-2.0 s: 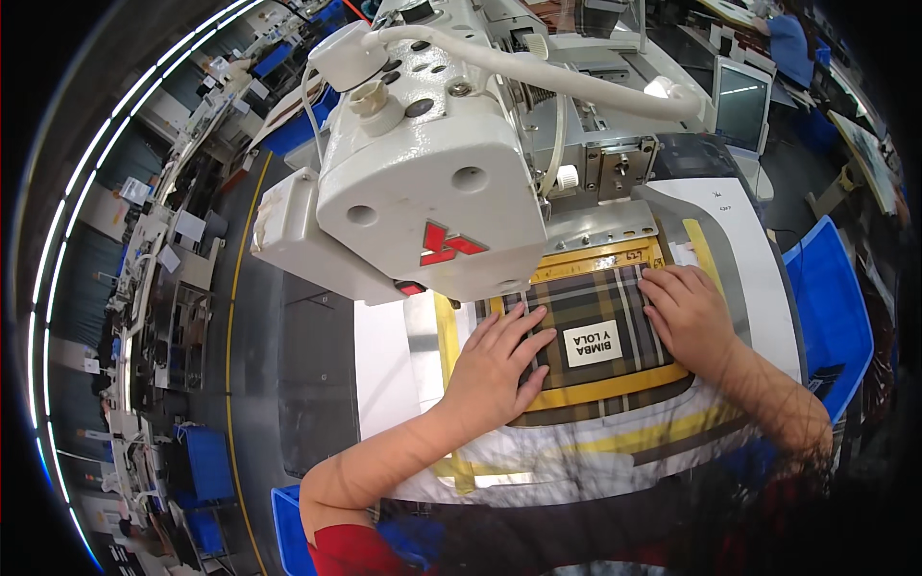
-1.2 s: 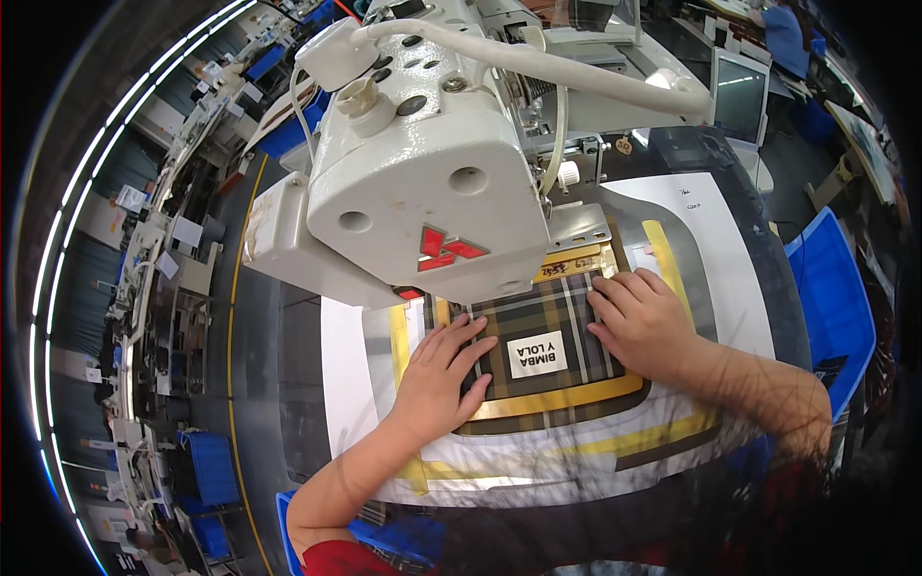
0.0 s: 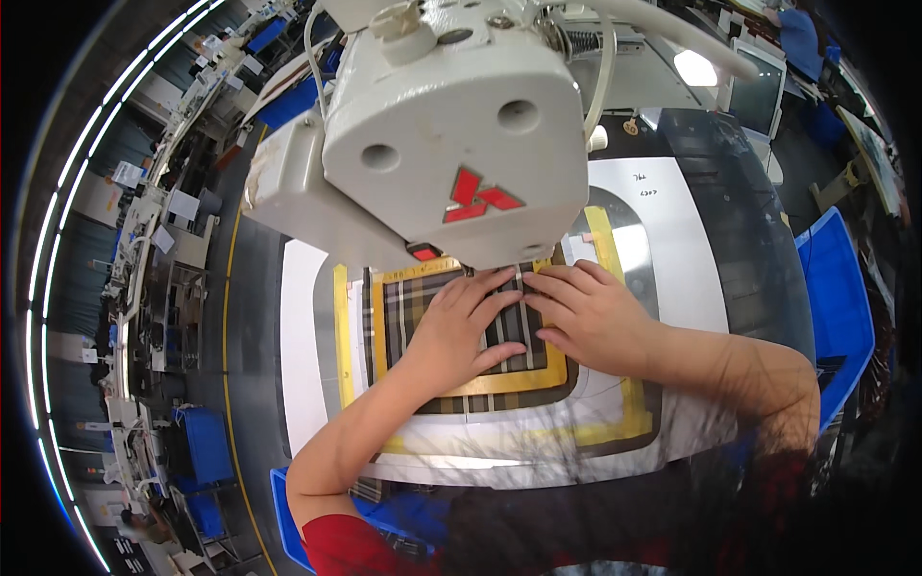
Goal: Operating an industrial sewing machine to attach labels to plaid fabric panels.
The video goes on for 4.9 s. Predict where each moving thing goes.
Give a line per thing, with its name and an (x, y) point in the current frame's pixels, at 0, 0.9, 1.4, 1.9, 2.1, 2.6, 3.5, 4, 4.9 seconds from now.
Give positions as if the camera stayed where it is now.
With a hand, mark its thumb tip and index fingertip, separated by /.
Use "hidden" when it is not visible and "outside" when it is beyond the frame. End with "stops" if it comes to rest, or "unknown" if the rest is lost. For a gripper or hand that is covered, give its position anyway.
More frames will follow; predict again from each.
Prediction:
white rounded backing strip: hidden hidden hidden hidden (541, 487) (541, 487) (567, 473) (548, 429) (524, 473)
left hand: (514, 349)/(515, 295) (525, 330)/(528, 282) (515, 372)/(524, 349) (511, 392)/(525, 362) (514, 391)/(526, 357) (516, 350)/(514, 308) (532, 477)/(541, 459) (530, 439)/(538, 408) (430, 457)/(433, 441)
right hand: (541, 337)/(536, 299) (550, 389)/(549, 366) (552, 392)/(550, 368) (554, 387)/(550, 368) (551, 381)/(547, 362) (551, 310)/(556, 300) (550, 278)/(558, 272) (582, 302)/(579, 299) (616, 358)/(618, 355)

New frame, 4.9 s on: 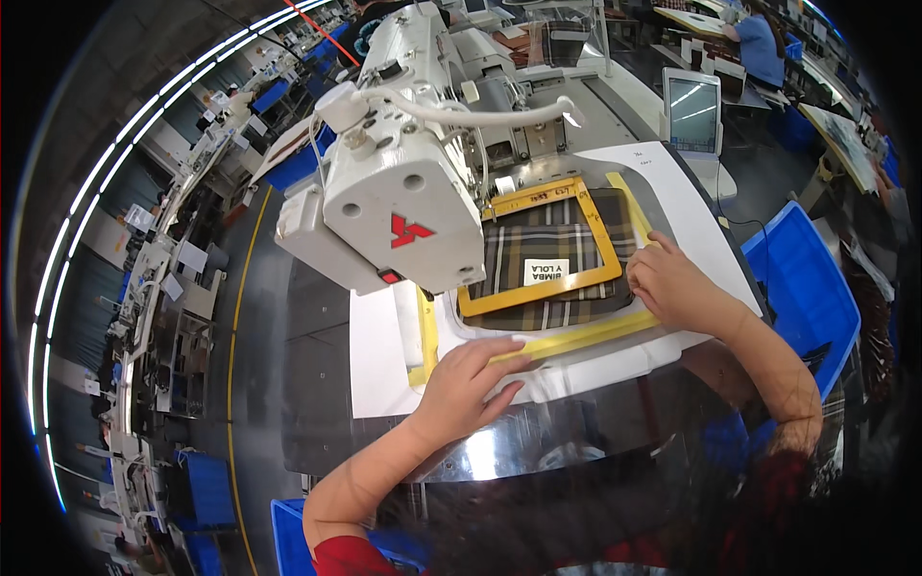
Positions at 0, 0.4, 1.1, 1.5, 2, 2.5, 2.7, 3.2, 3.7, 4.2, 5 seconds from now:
plaid fabric panel with white label: (545, 259) (460, 360) hidden hidden hidden hidden hidden hidden hidden hidden hidden
white rounded backing strip: (598, 369) (584, 376) (512, 424) (528, 410) (523, 396) (516, 307) (543, 348) (497, 344) (511, 314) (529, 308) (500, 318)
left hand: (520, 382)/(528, 352) (423, 388)/(443, 356) (374, 482)/(357, 454) (513, 429)/(503, 413) (497, 397)/(485, 391) (518, 395)/(521, 370) (514, 397)/(517, 375) (435, 368)/(420, 334) (510, 379)/(500, 335) (509, 381)/(499, 336) (397, 459)/(389, 448)
right hand: (638, 291)/(639, 287) (636, 344)/(636, 335) (554, 426)/(542, 422) (540, 419)/(526, 400) (532, 387)/(536, 378) (531, 319)/(545, 307) (569, 333)/(578, 320) (520, 333)/(533, 324) (535, 316)/(548, 307) (579, 306)/(597, 295) (551, 351)/(551, 337)

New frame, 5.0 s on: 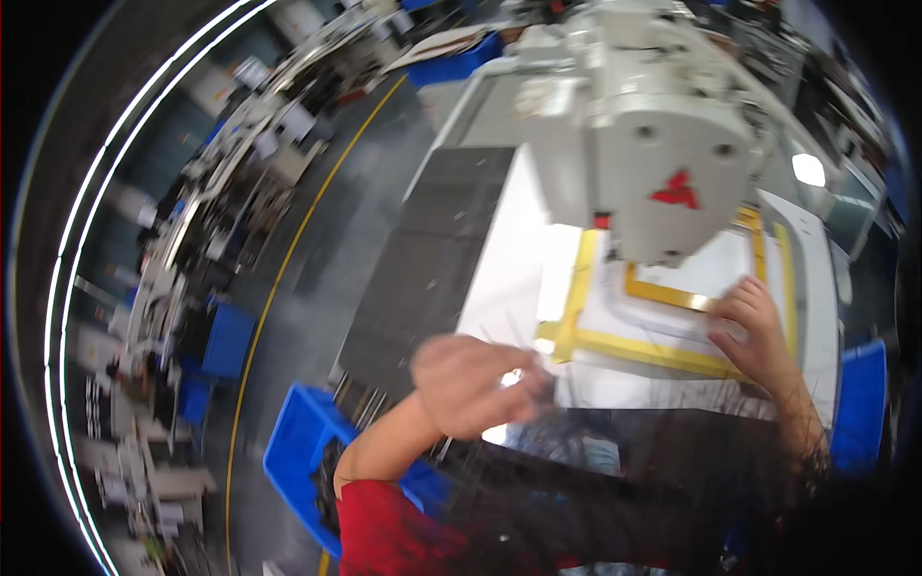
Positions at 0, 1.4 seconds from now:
left hand: (524, 387)/(530, 370) (295, 394)/(299, 394)
right hand: (709, 334)/(718, 320) (652, 438)/(645, 426)

